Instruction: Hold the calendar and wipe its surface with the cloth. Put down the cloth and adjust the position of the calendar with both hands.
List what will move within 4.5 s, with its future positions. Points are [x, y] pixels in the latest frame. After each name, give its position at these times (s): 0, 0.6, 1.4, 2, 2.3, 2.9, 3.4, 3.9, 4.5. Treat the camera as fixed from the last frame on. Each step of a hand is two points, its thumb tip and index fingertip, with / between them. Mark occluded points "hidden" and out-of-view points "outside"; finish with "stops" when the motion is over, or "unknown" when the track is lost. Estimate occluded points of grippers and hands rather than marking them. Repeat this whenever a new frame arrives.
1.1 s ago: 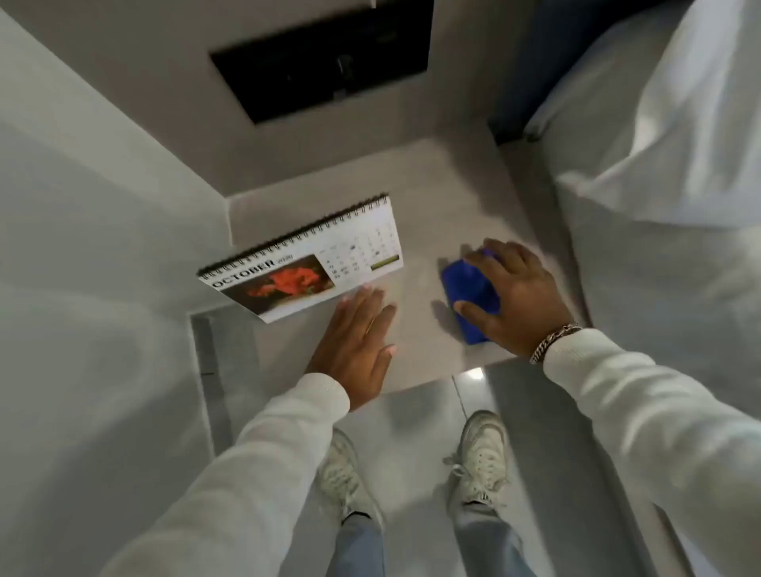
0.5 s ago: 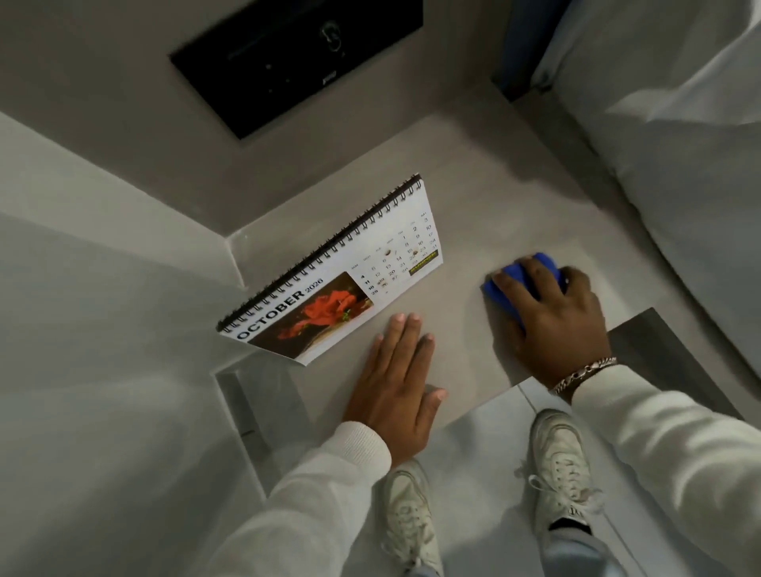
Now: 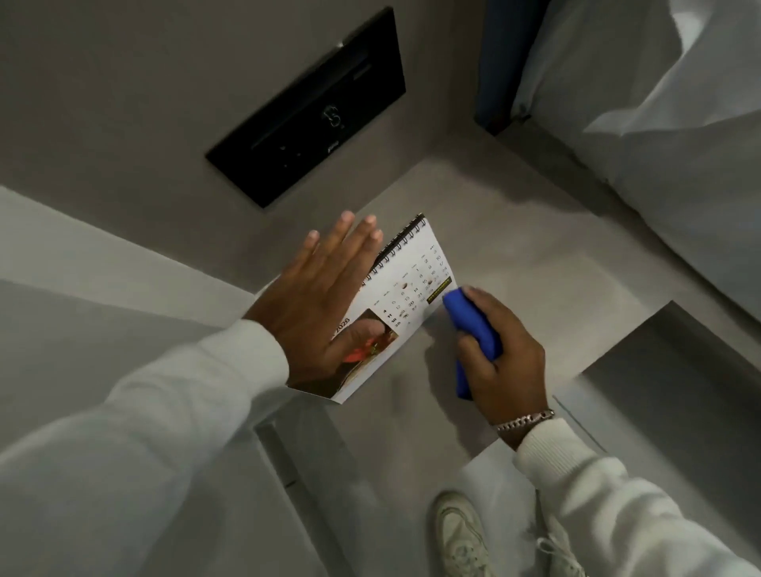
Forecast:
blue cloth: [471, 335] [397, 358] [423, 311] [424, 328] [396, 346] [504, 333] [536, 287] [534, 302] [534, 302]
spiral-bound desk calendar: [371, 309] [375, 303] [373, 302] [375, 304] [375, 301] [380, 310] [362, 320] [359, 321] [307, 246]
left hand: [384, 320]/[373, 236] [388, 329]/[384, 243] [387, 331]/[384, 240] [390, 342]/[387, 241] [390, 342]/[387, 241] [365, 300]/[333, 202] [291, 381]/[253, 361] [274, 377]/[296, 369] [212, 269]/[245, 272]
right hand: [465, 334]/[469, 289] [386, 369]/[393, 328] [416, 311]/[441, 275] [413, 330]/[438, 292] [383, 356]/[405, 316] [510, 349]/[485, 298] [496, 337]/[512, 277] [424, 236]/[421, 245] [353, 162]/[360, 184]

